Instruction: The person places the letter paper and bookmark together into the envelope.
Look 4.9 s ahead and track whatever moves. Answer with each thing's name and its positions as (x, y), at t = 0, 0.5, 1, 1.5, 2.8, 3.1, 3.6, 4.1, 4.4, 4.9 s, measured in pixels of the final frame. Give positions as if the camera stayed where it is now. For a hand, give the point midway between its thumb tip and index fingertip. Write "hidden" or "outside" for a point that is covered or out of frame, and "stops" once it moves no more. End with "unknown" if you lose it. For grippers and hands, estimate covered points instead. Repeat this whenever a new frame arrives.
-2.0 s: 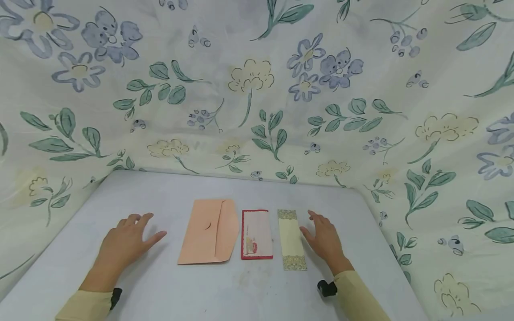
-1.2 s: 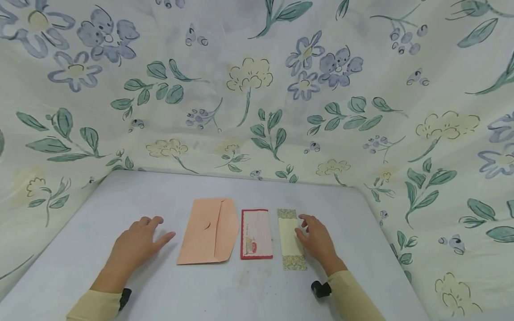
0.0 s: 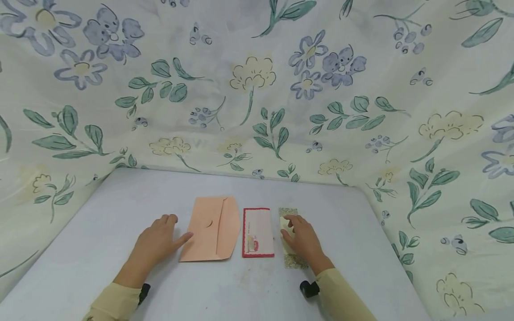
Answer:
left hand: (172, 228) (180, 226) (186, 225) (192, 225) (203, 228) (203, 230) (202, 228) stops
right hand: (270, 223) (267, 223) (263, 223) (260, 223) (249, 224) (248, 225) (245, 225) (240, 226) (236, 226) (229, 225)

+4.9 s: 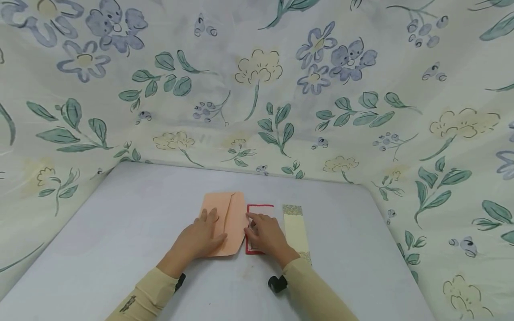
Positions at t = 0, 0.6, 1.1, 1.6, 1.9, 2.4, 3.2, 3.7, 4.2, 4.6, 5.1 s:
right hand: (233, 221) (230, 224) (229, 225) (230, 222) (228, 222) (229, 224) (246, 215) (255, 214) (256, 217) (255, 218) (252, 222)

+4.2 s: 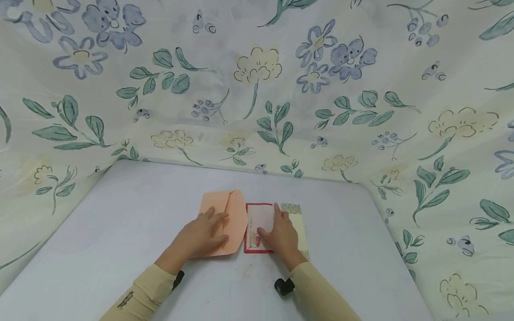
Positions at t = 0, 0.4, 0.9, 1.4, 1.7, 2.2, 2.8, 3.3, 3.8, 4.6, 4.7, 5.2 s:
red-bordered letter paper: (259, 227) (260, 227) (260, 227) (260, 227) (261, 226) (265, 224) (265, 222) (265, 218) (264, 217) (258, 216) (256, 216) (252, 219)

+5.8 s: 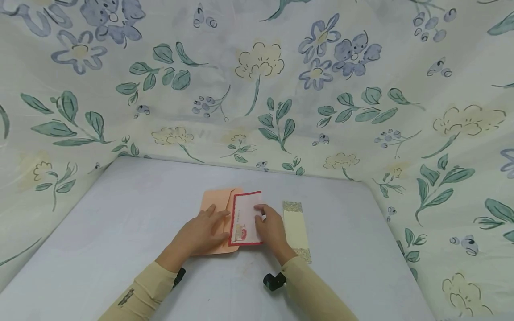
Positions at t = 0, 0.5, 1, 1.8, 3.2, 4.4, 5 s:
red-bordered letter paper: (247, 219) (242, 221) (241, 221) (234, 221) (231, 220) stops
right hand: (242, 211) (237, 213) (239, 214) (232, 212) (224, 212) (217, 214) (225, 211)

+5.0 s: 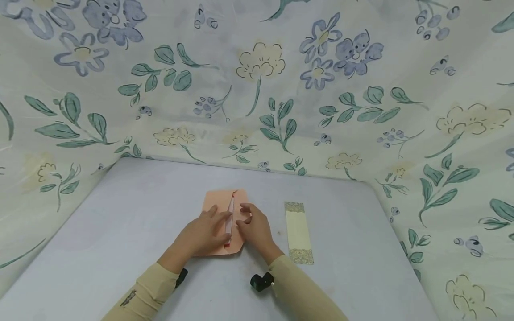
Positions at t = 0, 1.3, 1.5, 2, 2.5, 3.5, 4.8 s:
right hand: (227, 212) (243, 212) (246, 212) (253, 213) (260, 214) (273, 215) (282, 220)

